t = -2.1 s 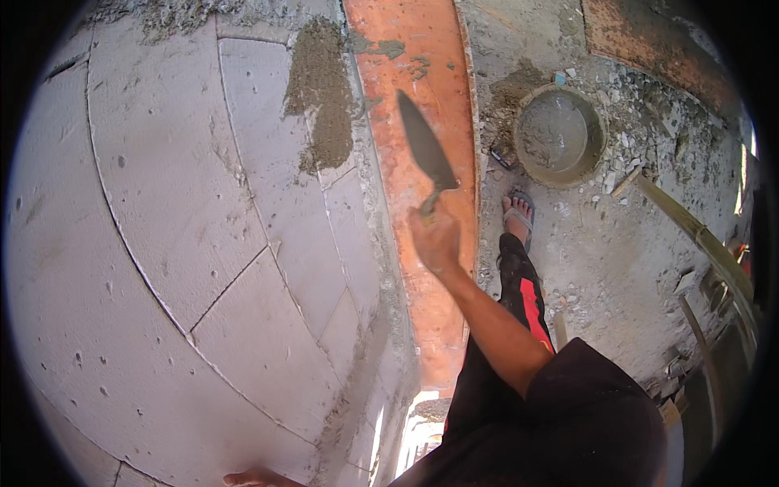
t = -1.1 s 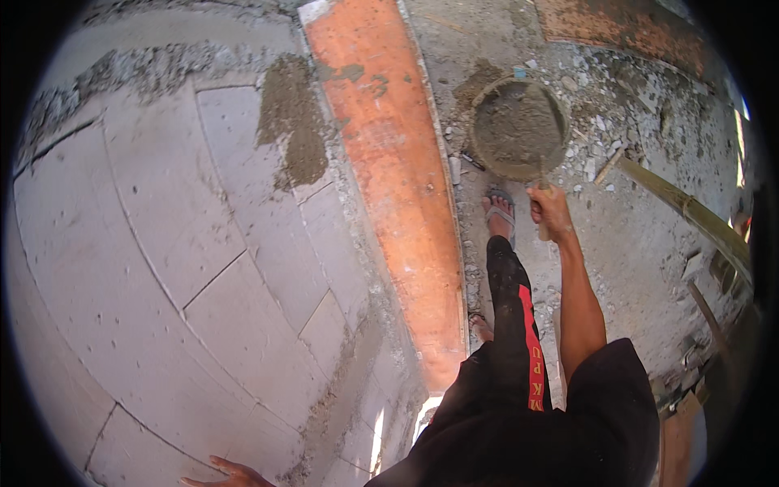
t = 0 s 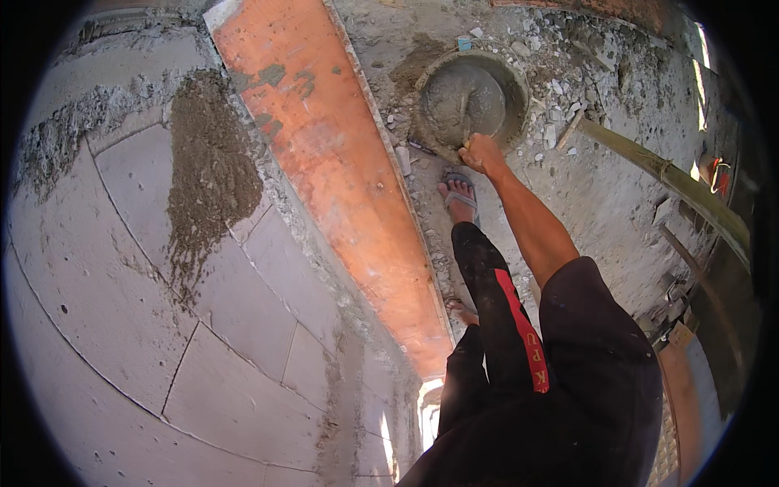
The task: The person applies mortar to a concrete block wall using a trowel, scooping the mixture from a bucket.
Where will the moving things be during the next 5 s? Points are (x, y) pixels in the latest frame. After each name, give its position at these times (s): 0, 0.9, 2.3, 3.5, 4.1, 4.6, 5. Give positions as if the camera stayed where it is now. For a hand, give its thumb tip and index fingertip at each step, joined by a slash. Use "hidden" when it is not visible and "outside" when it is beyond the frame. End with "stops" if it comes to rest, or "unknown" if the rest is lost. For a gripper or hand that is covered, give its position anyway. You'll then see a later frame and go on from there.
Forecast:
pointed steel trowel with wooden handle: (465, 119) (476, 94) (479, 143) (495, 119) (494, 140) (330, 210) (488, 126)
right hand: (469, 148)/(478, 148) (417, 127)/(427, 134) (487, 183)/(491, 192) (505, 143)/(509, 142) (490, 177)/(497, 185) (343, 252)/(350, 241) (505, 174)/(512, 165)

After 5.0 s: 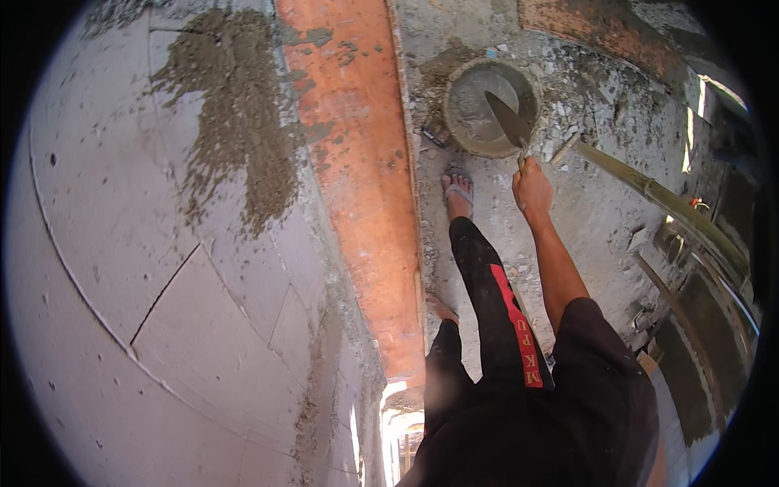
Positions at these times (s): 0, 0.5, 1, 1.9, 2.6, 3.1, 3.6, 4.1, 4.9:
pointed steel trowel with wooden handle: (512, 127) (484, 130) (559, 146) (528, 112) (509, 128) (514, 121) (503, 127) (477, 119) (594, 129)
right hand: (520, 170)/(527, 165) (496, 165)/(497, 165) (540, 172)/(540, 181) (531, 138)/(534, 137) (506, 168)/(506, 173) (456, 137)/(458, 144) (510, 173)/(518, 170) (492, 150)/(499, 149) (544, 127)/(547, 138)

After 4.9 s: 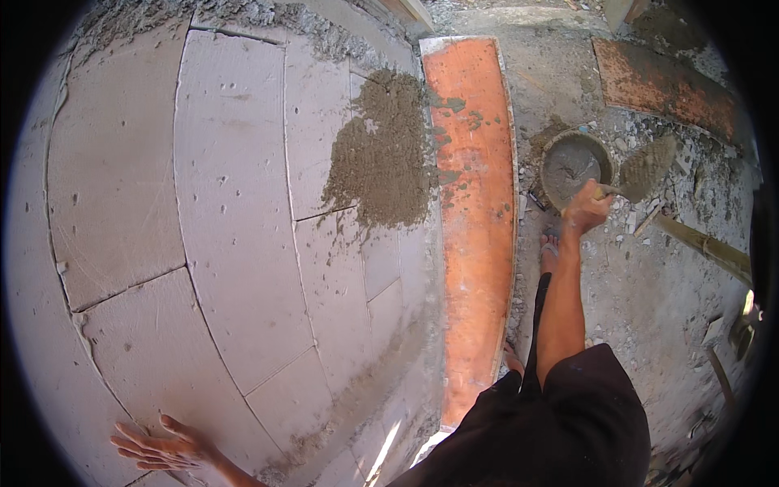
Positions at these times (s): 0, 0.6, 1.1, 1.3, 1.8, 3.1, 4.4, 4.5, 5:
pointed steel trowel with wooden handle: (633, 178) (581, 183) (569, 193) (576, 191) (615, 141) (587, 161) (628, 160) (603, 143) (543, 150)
left hand: (160, 411)/(118, 423) (160, 412)/(119, 426) (140, 428)/(116, 442) (158, 407)/(118, 420) (144, 401)/(98, 411) unknown
right hand: (594, 179)/(600, 189) (592, 217)/(599, 212) (581, 219)/(585, 217) (581, 227)/(582, 230) (571, 155)/(575, 160) (596, 175)/(597, 178) (582, 172)/(589, 174) (546, 154)/(558, 156) (557, 195)/(567, 184)

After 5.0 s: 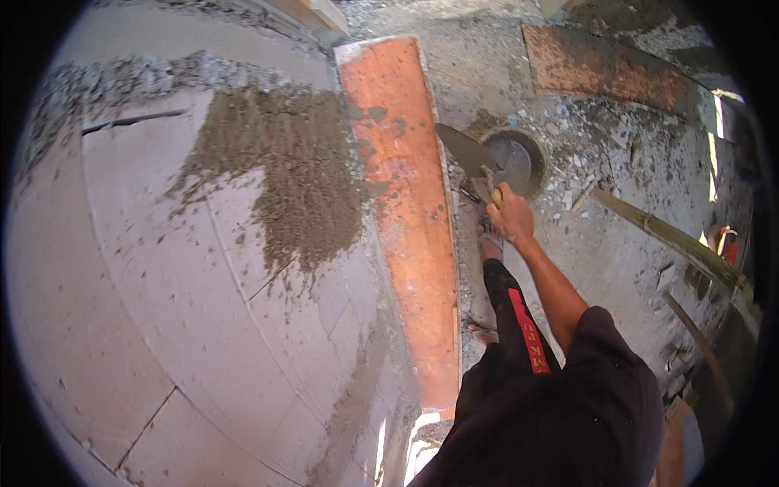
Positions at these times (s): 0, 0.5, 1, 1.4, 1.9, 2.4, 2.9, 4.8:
pointed steel trowel with wooden handle: (475, 161) (508, 176) (513, 185) (574, 177) (377, 221) (516, 160) (503, 192) (498, 192)
right hand: (492, 205)/(501, 192) (514, 195)/(519, 195) (520, 226)/(523, 230) (537, 211)/(537, 213) (361, 287)/(368, 270) (516, 181)/(517, 182) (513, 230)/(517, 232) (517, 225)/(522, 219)

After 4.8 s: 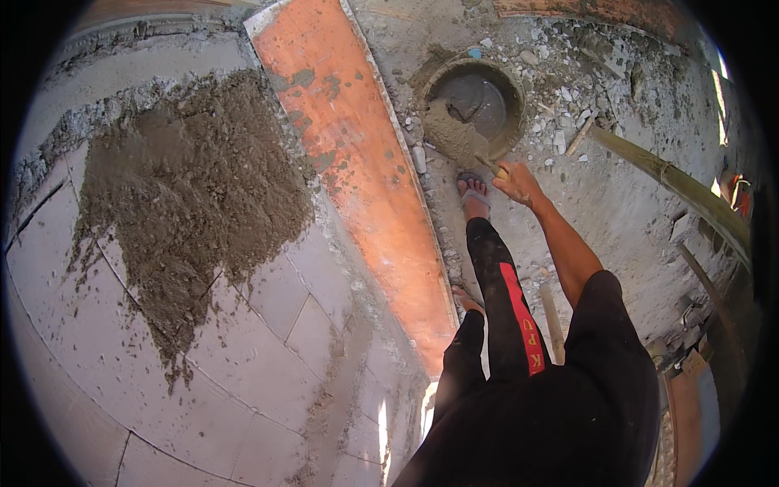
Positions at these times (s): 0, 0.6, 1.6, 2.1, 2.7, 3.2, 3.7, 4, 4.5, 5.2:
pointed steel trowel with wooden handle: (466, 144) (626, 208) (481, 99) (474, 151) (664, 193) (294, 228) (483, 108) (453, 139) (522, 43) (137, 121)
right hand: (496, 182)/(501, 174) (553, 250)/(548, 245) (480, 125)/(482, 125) (491, 199)/(497, 199) (575, 192)/(576, 189) (318, 297)/(326, 271) (478, 135)/(485, 137) (479, 179)/(488, 178) (483, 122)/(481, 120) (136, 192)/(146, 182)

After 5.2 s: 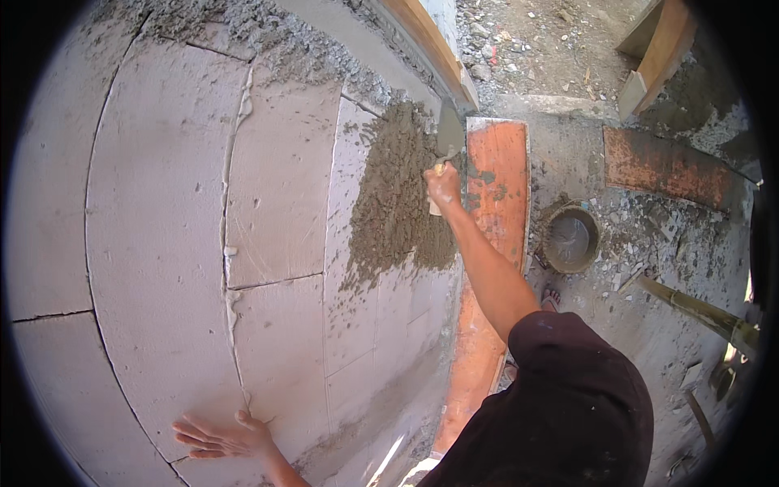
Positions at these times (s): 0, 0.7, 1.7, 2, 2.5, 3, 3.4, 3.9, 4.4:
pointed steel trowel with wooden handle: (447, 146) (408, 145) (507, 312) (633, 319) (592, 205) (570, 253) (563, 232) (551, 238) (564, 223)
left hand: (237, 410)/(185, 415) (239, 416)/(184, 423) (241, 406)/(186, 409) (315, 419)/(270, 420) (549, 352)/(524, 351) (551, 344)/(532, 346) (550, 345)/(533, 346) (551, 345)/(535, 347) (556, 347)/(539, 349)
right hand: (420, 175)/(426, 175) (399, 171)/(400, 169) (527, 357)/(531, 338) (611, 356)/(615, 351) (596, 236)/(600, 227) (590, 271)/(589, 264) (564, 259)/(572, 254) (573, 250)/(574, 242) (573, 231)/(572, 230)

